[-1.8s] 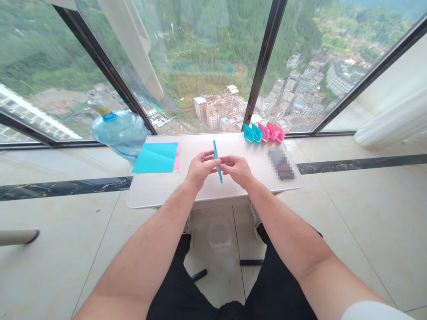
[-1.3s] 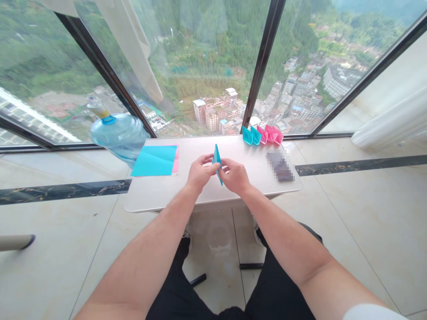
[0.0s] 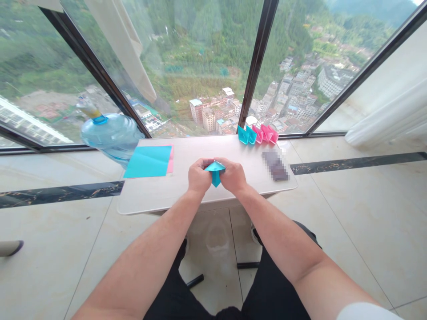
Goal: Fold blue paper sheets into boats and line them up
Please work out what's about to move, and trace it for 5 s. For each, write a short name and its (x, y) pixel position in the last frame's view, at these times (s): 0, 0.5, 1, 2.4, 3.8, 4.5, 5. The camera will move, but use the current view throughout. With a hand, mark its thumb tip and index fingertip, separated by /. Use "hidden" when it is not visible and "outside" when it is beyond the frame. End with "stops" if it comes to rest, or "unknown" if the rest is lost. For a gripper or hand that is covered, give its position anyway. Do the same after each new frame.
folded blue paper: (216, 172) (211, 166) (211, 164) (208, 163) (213, 169) stops
left hand: (216, 168)/(215, 162) (210, 164)/(208, 155) (207, 158)/(208, 153) (215, 164)/(212, 159) (218, 167)/(219, 166) stops
right hand: (218, 169)/(211, 161) (222, 165)/(212, 158) (223, 167)/(212, 159) (217, 163)/(216, 160) (220, 165)/(218, 167) stops

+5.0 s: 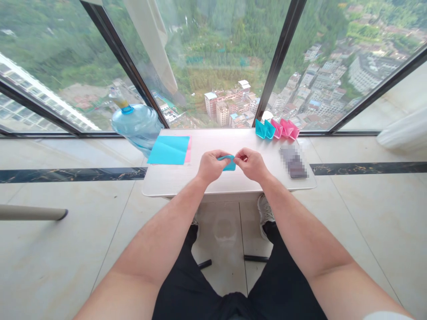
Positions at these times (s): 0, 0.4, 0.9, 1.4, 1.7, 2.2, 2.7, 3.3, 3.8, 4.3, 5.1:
folded blue paper: (228, 163) (231, 160) (237, 155) (238, 152) (237, 153) (237, 159) (238, 159) (235, 161) (234, 163) stops
right hand: (234, 159)/(236, 160) (235, 153)/(238, 155) (244, 147)/(246, 145) (241, 147)/(243, 149) (240, 148)/(242, 144) (234, 154)/(236, 155) (235, 157)/(235, 157) (234, 160)/(231, 160) (234, 156)/(237, 157) stops

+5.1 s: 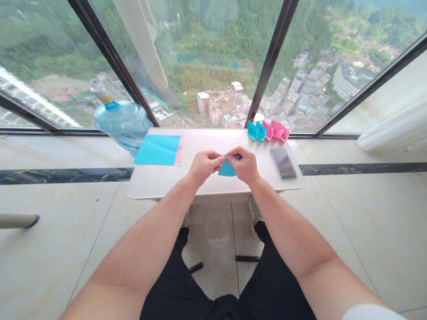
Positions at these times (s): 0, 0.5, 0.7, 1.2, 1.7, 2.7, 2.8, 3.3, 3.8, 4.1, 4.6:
folded blue paper: (227, 167) (226, 167) (227, 166) (228, 167) (224, 159) (227, 162) (227, 162) (222, 155) (221, 151) stops
left hand: (228, 158)/(223, 161) (227, 159)/(223, 162) (226, 158)/(222, 161) (226, 159)/(221, 162) (217, 154)/(215, 157) (220, 156)/(216, 159) (219, 157)/(216, 159) (214, 151)/(212, 154) (211, 150)/(209, 153) stops
right hand: (226, 156)/(228, 158) (225, 156)/(227, 159) (226, 155)/(227, 153) (224, 159)/(225, 158) (228, 156)/(230, 153) (233, 149)/(235, 146) (234, 149)/(235, 143) (229, 152)/(231, 155) (226, 153)/(229, 157) (224, 155)/(227, 161) (222, 157)/(225, 163)

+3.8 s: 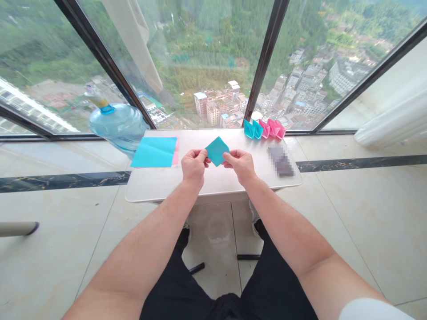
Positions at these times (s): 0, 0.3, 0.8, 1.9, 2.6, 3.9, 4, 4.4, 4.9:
left hand: (207, 150)/(205, 154) (206, 150)/(204, 154) (205, 150)/(204, 153) (209, 150)/(207, 153) (218, 160)/(216, 147) (222, 162)/(216, 157) (222, 162)/(216, 156) (217, 159)/(214, 154) (211, 157)/(214, 152)
right hand: (222, 153)/(226, 157) (220, 155)/(224, 161) (218, 157)/(222, 163) (220, 157)/(223, 162) (227, 152)/(229, 153) (220, 162)/(224, 161) (221, 160)/(225, 160) (223, 158)/(225, 157) (226, 157)/(222, 155)

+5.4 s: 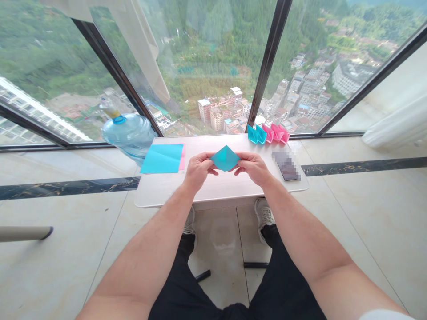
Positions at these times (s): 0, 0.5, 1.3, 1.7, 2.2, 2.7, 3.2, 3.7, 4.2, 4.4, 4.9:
left hand: (215, 163)/(220, 157) (216, 162)/(219, 156) (213, 161)/(217, 157) (214, 161)/(215, 159) (214, 161)/(213, 159) (222, 160)/(214, 153) (225, 161)/(217, 157) (226, 163)/(217, 158) (226, 164)/(216, 156) (225, 163)/(219, 160) (223, 161)/(222, 158)
right hand: (237, 164)/(228, 157) (236, 163)/(228, 156) (237, 162)/(228, 156) (237, 162)/(231, 158) (238, 163)/(233, 161) (231, 161)/(230, 163) (227, 161)/(229, 158) (227, 163)/(229, 167) stops

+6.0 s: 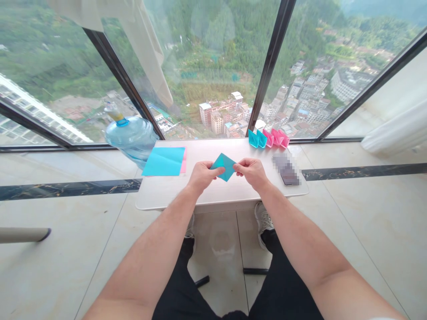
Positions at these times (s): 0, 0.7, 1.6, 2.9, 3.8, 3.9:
left hand: (226, 169)/(222, 173) (217, 162)/(218, 167) (219, 164)/(218, 165) (217, 166)/(216, 165) stops
right hand: (232, 165)/(236, 170) (236, 160)/(238, 157) (232, 165)/(232, 169) (232, 166)/(228, 165) stops

